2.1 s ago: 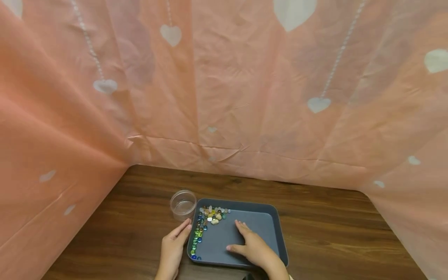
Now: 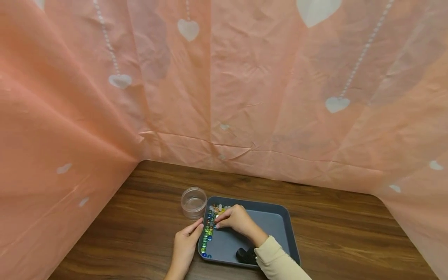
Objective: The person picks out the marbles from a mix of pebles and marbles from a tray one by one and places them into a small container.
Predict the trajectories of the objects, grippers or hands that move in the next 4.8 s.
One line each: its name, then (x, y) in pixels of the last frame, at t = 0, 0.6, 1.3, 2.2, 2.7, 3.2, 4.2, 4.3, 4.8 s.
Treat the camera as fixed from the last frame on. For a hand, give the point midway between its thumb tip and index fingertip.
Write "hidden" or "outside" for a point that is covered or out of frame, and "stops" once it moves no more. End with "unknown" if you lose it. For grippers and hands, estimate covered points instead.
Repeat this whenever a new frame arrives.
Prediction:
blue glass marble: (215, 226) (215, 229) (213, 222) (214, 207) (209, 199) (202, 196) (192, 198) (191, 199) hidden
right hand: (219, 224) (218, 227) (217, 220) (220, 206) (214, 198) (205, 195) (197, 197) stops

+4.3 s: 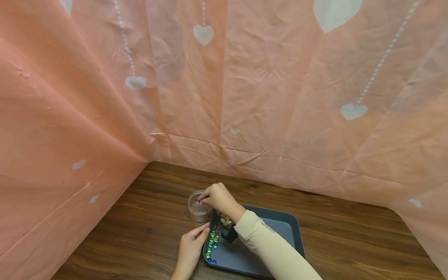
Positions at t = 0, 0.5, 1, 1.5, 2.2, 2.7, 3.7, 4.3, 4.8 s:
amber glass marble: hidden hidden hidden (217, 233) (217, 233) (217, 232) (219, 213) (213, 197) (205, 198)
right hand: (204, 200) (205, 200) (212, 202) (220, 214) (222, 224) (221, 230) (223, 213) (218, 195) (207, 197)

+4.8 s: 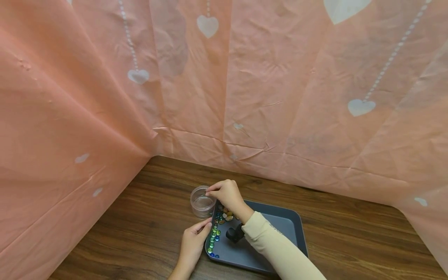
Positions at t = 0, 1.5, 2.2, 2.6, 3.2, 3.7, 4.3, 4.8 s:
yellow-green glass marble: (218, 233) (218, 233) (218, 233) (218, 233) (217, 233) (219, 227) (224, 204) (209, 194)
right hand: (210, 193) (225, 208) (223, 222) (223, 227) (221, 231) (223, 226) (230, 203) (214, 193)

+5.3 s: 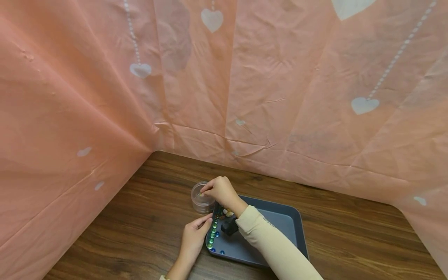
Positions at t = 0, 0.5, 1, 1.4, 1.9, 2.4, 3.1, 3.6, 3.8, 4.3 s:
blue glass marble: (217, 234) (217, 234) (217, 234) (217, 234) (217, 234) (217, 234) (219, 228) (222, 205) (222, 201) (214, 186)
right hand: (205, 193) (207, 194) (217, 201) (222, 213) (223, 227) (221, 232) (222, 227) (227, 205) (228, 200) (220, 187)

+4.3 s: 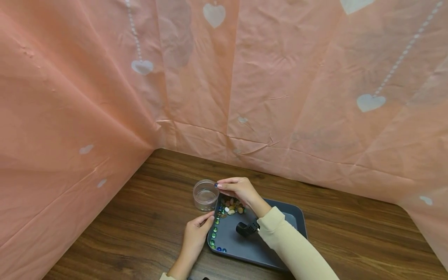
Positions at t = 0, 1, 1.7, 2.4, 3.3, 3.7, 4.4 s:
blue glass marble: (216, 184) (200, 194) hidden hidden hidden hidden hidden
green glass marble: (217, 222) (217, 222) (217, 222) (217, 222) (217, 222) (216, 223) (219, 207)
right hand: (222, 185) (203, 193) (218, 196) (226, 210) (221, 222) (220, 223) (224, 205)

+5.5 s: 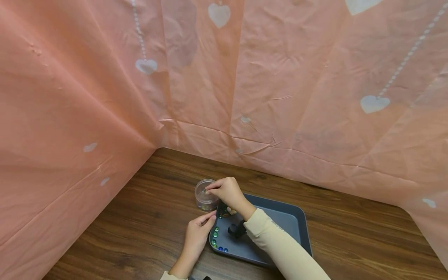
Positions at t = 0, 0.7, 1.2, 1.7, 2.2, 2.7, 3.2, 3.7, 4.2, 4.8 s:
green glass marble: (216, 229) (216, 229) (216, 229) (216, 229) (216, 229) (216, 229) (216, 229) (219, 221) (224, 201) (213, 187)
right hand: (210, 190) (208, 188) (223, 190) (227, 206) (223, 220) (221, 226) (221, 229) (223, 221) (228, 199) (216, 186)

